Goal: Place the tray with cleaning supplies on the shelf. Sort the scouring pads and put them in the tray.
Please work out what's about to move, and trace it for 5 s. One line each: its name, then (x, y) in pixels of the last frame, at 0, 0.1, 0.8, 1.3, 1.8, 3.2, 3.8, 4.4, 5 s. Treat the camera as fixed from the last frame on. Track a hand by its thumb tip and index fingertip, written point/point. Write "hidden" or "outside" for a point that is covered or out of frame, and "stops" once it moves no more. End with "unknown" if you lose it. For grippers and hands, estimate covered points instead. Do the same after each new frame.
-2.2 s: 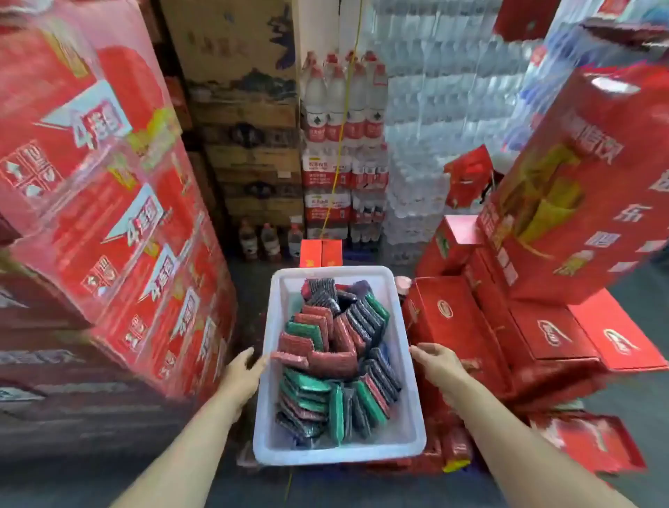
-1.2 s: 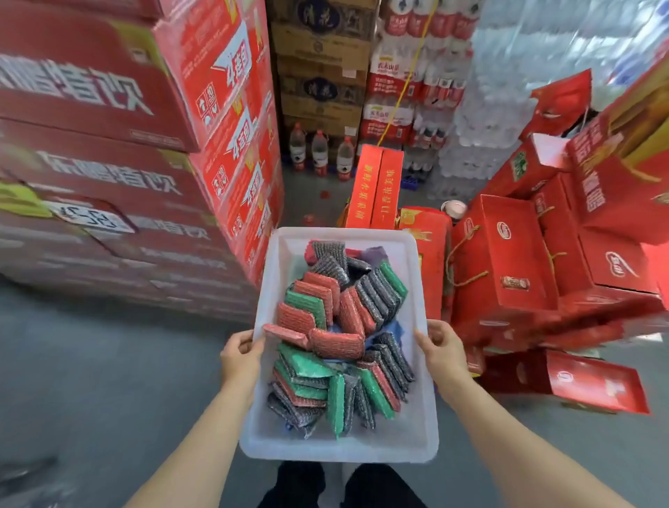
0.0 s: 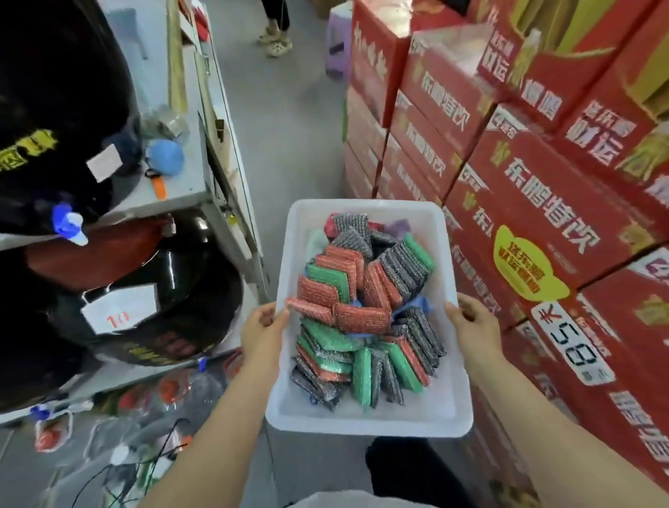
white plastic tray of scouring pads: (368, 314) (356, 273) (296, 97) (245, 17) outside outside stops
green scouring pad: (327, 281) (320, 245) (262, 83) (214, 5) outside outside stops
left hand: (287, 312)/(281, 309) (283, 274)/(277, 274) (244, 100)/(240, 104) (204, 21)/(200, 22) outside outside outside outside outside
right hand: (447, 306)/(450, 295) (427, 258)/(431, 248) (333, 70)/(336, 66) outside outside outside outside outside outside

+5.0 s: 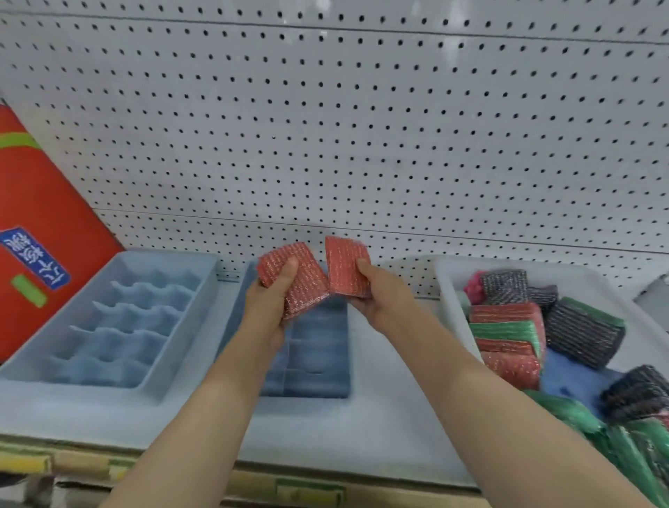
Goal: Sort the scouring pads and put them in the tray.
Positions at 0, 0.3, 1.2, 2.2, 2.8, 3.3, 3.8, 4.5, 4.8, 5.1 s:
red scouring pad: (347, 266) (344, 292) (313, 282) hidden hidden (318, 261) stops
red scouring pad: (294, 279) (250, 289) (254, 302) (313, 272) (307, 272) hidden hidden (315, 269) stops
red scouring pad: hidden hidden hidden (256, 294) (270, 288) (288, 285) (315, 273) (311, 281) hidden hidden
dark gray scouring pad: hidden hidden hidden hidden hidden hidden (256, 294) (263, 299) (273, 289) (313, 260)
left hand: (298, 261)/(294, 263) (248, 271)/(252, 279) (249, 279)/(259, 291) (248, 274)/(251, 276) (261, 267)/(263, 270) (275, 257)/(277, 265) (249, 286)/(249, 282) (254, 290)/(255, 287) (266, 277)/(265, 277) (254, 286)/(256, 280)
right hand: (355, 264)/(349, 270) (351, 287)/(348, 294) (321, 278)/(318, 271) (323, 265)/(320, 259) (304, 257)/(314, 262) (284, 281)/(288, 285) (322, 270)/(325, 261) (317, 286)/(318, 284) (268, 269)/(282, 277) (316, 258)/(325, 257)

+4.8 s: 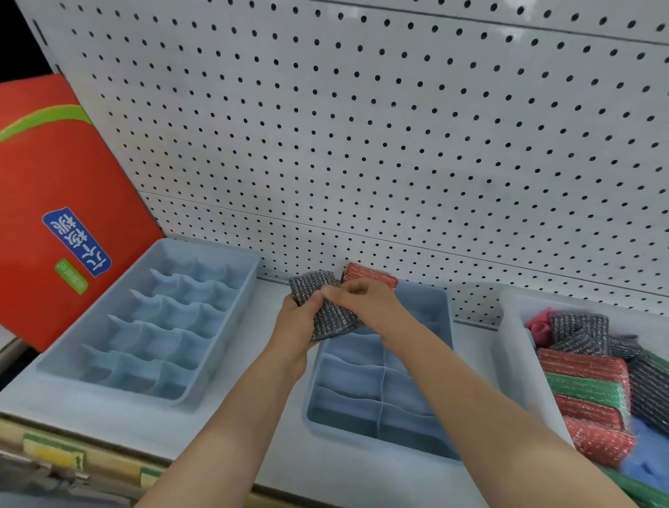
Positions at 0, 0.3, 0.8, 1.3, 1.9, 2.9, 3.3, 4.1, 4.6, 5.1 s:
dark gray scouring pad: (324, 304) (369, 276) (359, 298) (352, 310) (359, 305) stops
dark gray scouring pad: hidden (315, 302) (307, 305) (314, 308) (361, 306) (358, 314) stops
green scouring pad: (585, 390) (585, 390) (585, 390) (585, 390) (585, 390) (585, 390) (585, 390) (613, 409) (585, 352) (378, 316)
red scouring pad: hidden hidden hidden hidden hidden hidden hidden (596, 379) (479, 357) (356, 333)
left hand: (318, 291)/(314, 287) (303, 298)/(304, 289) (296, 302)/(291, 297) (304, 305)/(298, 300) (327, 329)/(327, 316) (455, 306)/(441, 286) (575, 352)/(580, 350) (563, 341)/(565, 346) (603, 333)/(583, 319) (361, 302)/(365, 293)
right hand: (324, 285)/(336, 293) (374, 276)/(383, 275) (374, 300)/(373, 290) (360, 311)/(359, 303) (371, 304)/(373, 289) (565, 356)/(580, 314) (580, 376)/(603, 334) (606, 416)/(593, 370) (605, 335)/(593, 320) (378, 316)/(383, 315)

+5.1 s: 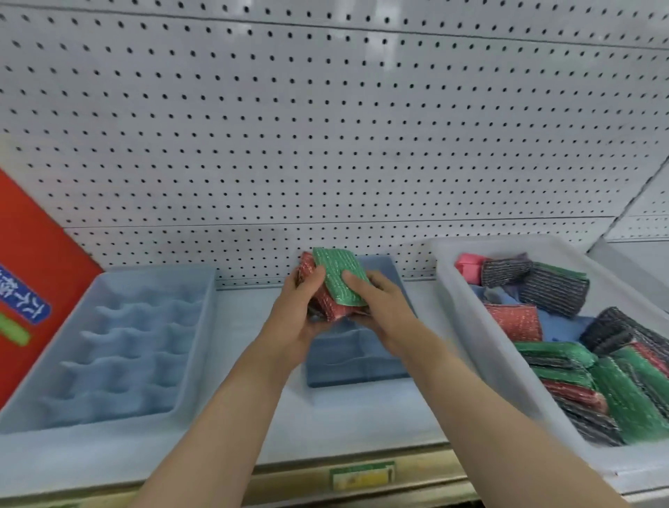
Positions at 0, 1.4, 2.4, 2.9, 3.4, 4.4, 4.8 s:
green scouring pad: (341, 275) (318, 292) stops
red scouring pad: (326, 299) (273, 299) (316, 313) hidden hidden hidden (318, 299)
red scouring pad: hidden hidden (264, 303) (303, 297) (317, 312) stops
dark gray scouring pad: hidden hidden (288, 279) (276, 288) (263, 298) (322, 289) (309, 323)
dark gray scouring pad: hidden hidden hidden hidden (268, 271) (257, 289) (248, 295)
left hand: (324, 268)/(324, 264) (277, 280)/(263, 280) (265, 290)/(257, 283) (289, 276)/(286, 277) (249, 292)/(244, 286) (247, 293)/(232, 287) (236, 297)/(227, 298)
right hand: (341, 277)/(344, 280) (311, 268)/(319, 268) (328, 314)/(327, 305) (310, 295)/(314, 297) (322, 310)/(323, 298) (333, 293)/(343, 284) (331, 333)/(325, 323)

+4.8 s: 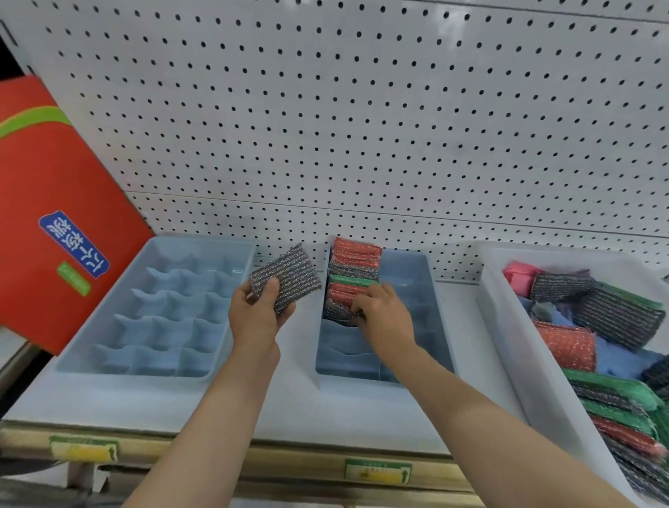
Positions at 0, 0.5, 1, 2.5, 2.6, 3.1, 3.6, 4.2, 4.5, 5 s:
dark gray scouring pad: (285, 279) (350, 293) (348, 328) (347, 318) stops
red scouring pad: hidden hidden hidden (665, 331) (639, 316) (443, 297) (352, 330) (343, 327) stops
green scouring pad: hidden hidden hidden hidden hidden (404, 291) (274, 287) (324, 303) (365, 295) (337, 338)
dark gray scouring pad: hidden hidden hidden hidden hidden (384, 282) (235, 286) (286, 289) (288, 292) (289, 296)
left hand: (274, 278)/(265, 278) (316, 290)/(312, 287) (328, 326)/(326, 310) (633, 328)/(604, 314) (654, 322)/(612, 312) (447, 277)/(412, 270) (271, 276)/(269, 276) (320, 287)/(322, 282) (281, 283)/(284, 277) (281, 286)/(286, 283)
right hand: (361, 326)/(357, 315) (354, 280)/(359, 277) (354, 322)/(354, 308) outside outside (447, 297)/(444, 301) (364, 332)/(363, 318) (334, 290)/(340, 301) (375, 297)/(378, 292) (356, 342)/(350, 331)

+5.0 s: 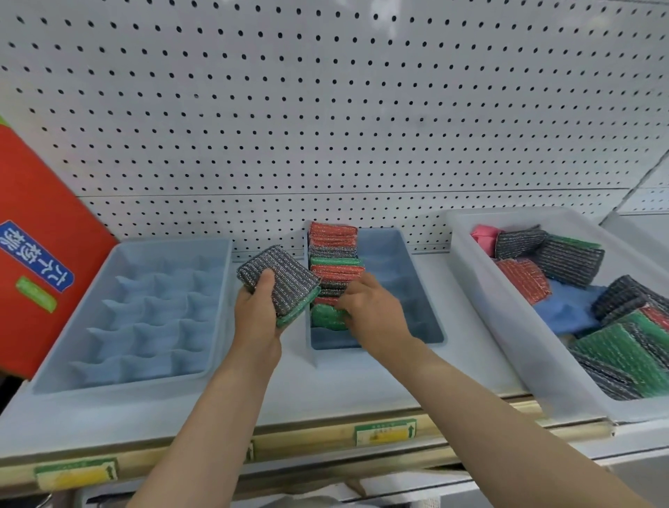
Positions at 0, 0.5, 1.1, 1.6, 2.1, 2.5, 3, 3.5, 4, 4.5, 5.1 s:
dark gray scouring pad: (278, 281) (305, 286) (338, 326) (334, 321) (334, 321) (334, 321) (334, 321) (334, 321) (334, 321) (334, 321) hidden
green scouring pad: (297, 309) (312, 321) (280, 273) (311, 288) (347, 328) (337, 335) (377, 335) stops
bunch of gray and green scouring pads: hidden hidden hidden hidden (607, 363) (607, 363) (623, 360) (637, 357) outside (624, 239) (417, 253)
left hand: (270, 271)/(273, 268) (296, 268)/(297, 269) (269, 269)/(266, 265) (301, 278)/(297, 273) (311, 309)/(310, 295) (310, 313)/(309, 297) (374, 252)/(360, 234) (576, 278)/(579, 274) (586, 264)/(556, 259) (542, 239)/(488, 249) (394, 243)/(386, 246)
right hand: (349, 317)/(342, 307) (311, 280)/(318, 281) (344, 326)/(344, 313) (347, 266)/(342, 271) (350, 319)/(348, 306) (336, 333)/(332, 320) (466, 282)/(461, 254) (592, 364)/(599, 309) (658, 280)/(650, 264) (573, 227)/(567, 229) (410, 240)/(404, 240)

